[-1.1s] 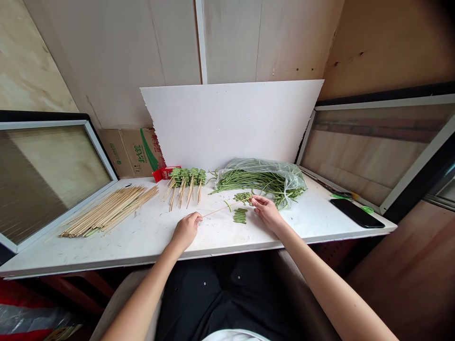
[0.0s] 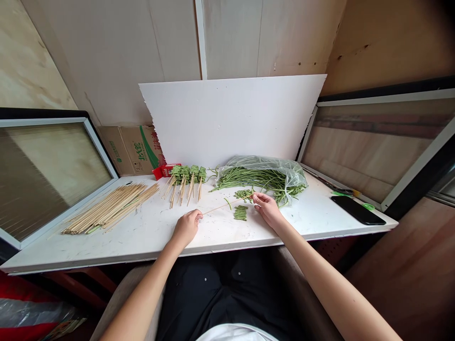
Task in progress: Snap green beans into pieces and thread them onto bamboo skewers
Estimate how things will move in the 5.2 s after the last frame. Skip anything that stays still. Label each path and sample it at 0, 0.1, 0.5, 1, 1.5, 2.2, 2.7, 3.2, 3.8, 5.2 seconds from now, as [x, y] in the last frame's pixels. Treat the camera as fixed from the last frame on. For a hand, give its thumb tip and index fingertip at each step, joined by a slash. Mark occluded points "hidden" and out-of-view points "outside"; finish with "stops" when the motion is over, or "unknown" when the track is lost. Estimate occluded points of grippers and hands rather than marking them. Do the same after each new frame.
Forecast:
green bean piece: [253, 191] [253, 191] [254, 192] [253, 192] [252, 192] [252, 192] [251, 194] [248, 196] [242, 204] [231, 201]
right hand: [253, 197]/[253, 195] [252, 198]/[252, 196] [254, 195]/[252, 194] [253, 195]/[251, 197] [254, 195]/[250, 196] [252, 195]/[250, 199] [252, 196]/[249, 201] [250, 196]/[248, 201] [243, 201]/[244, 206] [240, 202]/[237, 205]

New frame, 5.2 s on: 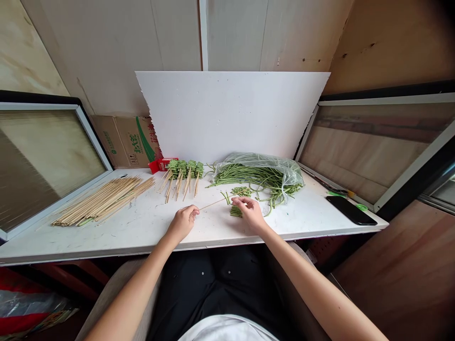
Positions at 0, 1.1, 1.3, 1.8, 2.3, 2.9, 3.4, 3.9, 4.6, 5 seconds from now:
green bean piece: hidden hidden hidden hidden [240, 197] [251, 185] stops
right hand: [237, 199]/[234, 201] [234, 216]/[233, 217] [234, 214]/[231, 216] [232, 213]/[229, 215] [241, 197]/[240, 197] [252, 189]/[255, 187] [253, 188]/[250, 185] stops

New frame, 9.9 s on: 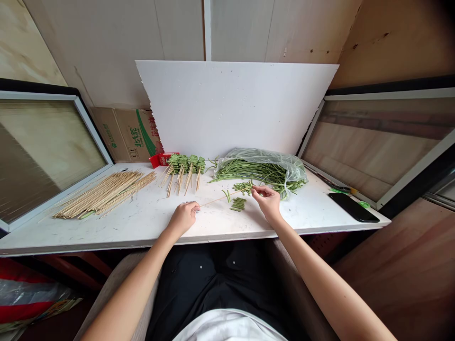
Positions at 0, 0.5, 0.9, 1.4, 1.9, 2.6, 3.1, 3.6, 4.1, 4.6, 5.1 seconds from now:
green bean piece: [228, 195] [227, 189] [227, 190] [223, 191] [225, 197] [228, 202] stops
green bean piece: [252, 186] [265, 179] [258, 185] [253, 194] [257, 192] [254, 193] [252, 193] stops
left hand: [194, 208]/[200, 211] [194, 205]/[199, 208] [193, 205]/[198, 208] [191, 207]/[194, 212] [192, 212]/[196, 217] [193, 215]/[197, 218] [193, 215]/[197, 218] [193, 215]/[197, 218] stops
right hand: [252, 190]/[252, 187] [262, 182]/[261, 179] [259, 185]/[257, 185] [255, 194]/[254, 191] [259, 192]/[255, 193] [255, 195]/[253, 196] [253, 195]/[251, 195] stops

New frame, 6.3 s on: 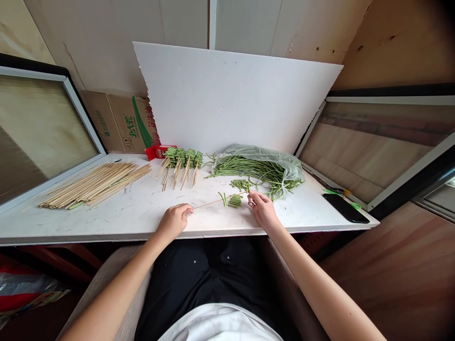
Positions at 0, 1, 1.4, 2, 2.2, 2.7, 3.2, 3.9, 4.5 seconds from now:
green bean piece: [225, 199] [226, 203] [225, 203] [221, 191] [219, 190] [220, 191] [222, 195] [224, 198] [224, 199]
green bean piece: [249, 192] [231, 200] [229, 201] [224, 189] [222, 188] [223, 189] [225, 194] [226, 197] [226, 198]
green bean piece: hidden hidden hidden hidden [234, 203] [243, 189] [252, 191] stops
right hand: [251, 192]/[249, 192] [233, 203]/[233, 204] [230, 203]/[230, 205] [236, 199]/[234, 197] [234, 205]/[232, 205] [244, 194]/[242, 191] [254, 191]/[251, 193] [251, 193]/[249, 193] [251, 194]/[248, 194]

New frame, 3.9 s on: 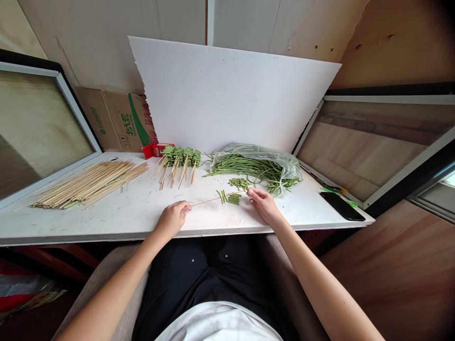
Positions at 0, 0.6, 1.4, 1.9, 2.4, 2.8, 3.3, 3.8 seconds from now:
green bean piece: [222, 197] [222, 198] [222, 199] [223, 199] [225, 200] [219, 188] stops
green bean piece: [225, 196] [224, 197] [224, 198] [225, 198] [227, 199] [221, 187] stops
green bean piece: [248, 189] [247, 190] [248, 191] [244, 192] [229, 199] [223, 187] stops
green bean piece: hidden hidden hidden hidden hidden hidden [233, 201] [243, 191]
right hand: [249, 192]/[247, 191] [249, 192]/[246, 192] [248, 194]/[246, 194] [245, 194]/[244, 196] [231, 200]/[231, 201] [235, 199]/[234, 198] [236, 201]/[232, 203] [243, 192]/[243, 192]

